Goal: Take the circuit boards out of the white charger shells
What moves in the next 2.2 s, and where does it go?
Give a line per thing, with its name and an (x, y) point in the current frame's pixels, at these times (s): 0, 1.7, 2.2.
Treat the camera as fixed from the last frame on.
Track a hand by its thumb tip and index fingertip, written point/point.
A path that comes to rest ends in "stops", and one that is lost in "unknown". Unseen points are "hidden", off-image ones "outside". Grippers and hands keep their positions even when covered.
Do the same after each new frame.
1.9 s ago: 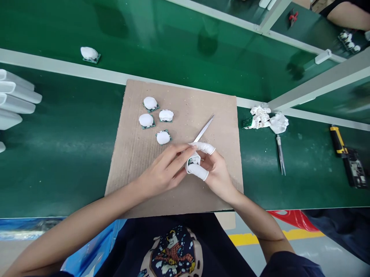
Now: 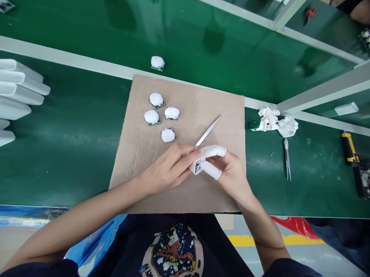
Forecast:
white charger shell: (198, 164) hidden (154, 131)
green circuit board with white cap: hidden (63, 23) (178, 89)
left hand: (191, 162)/(203, 151) (195, 143)/(195, 136) (162, 137)/(160, 127)
right hand: (198, 166)/(200, 158) (54, 27)/(54, 17) (192, 98)/(185, 91)

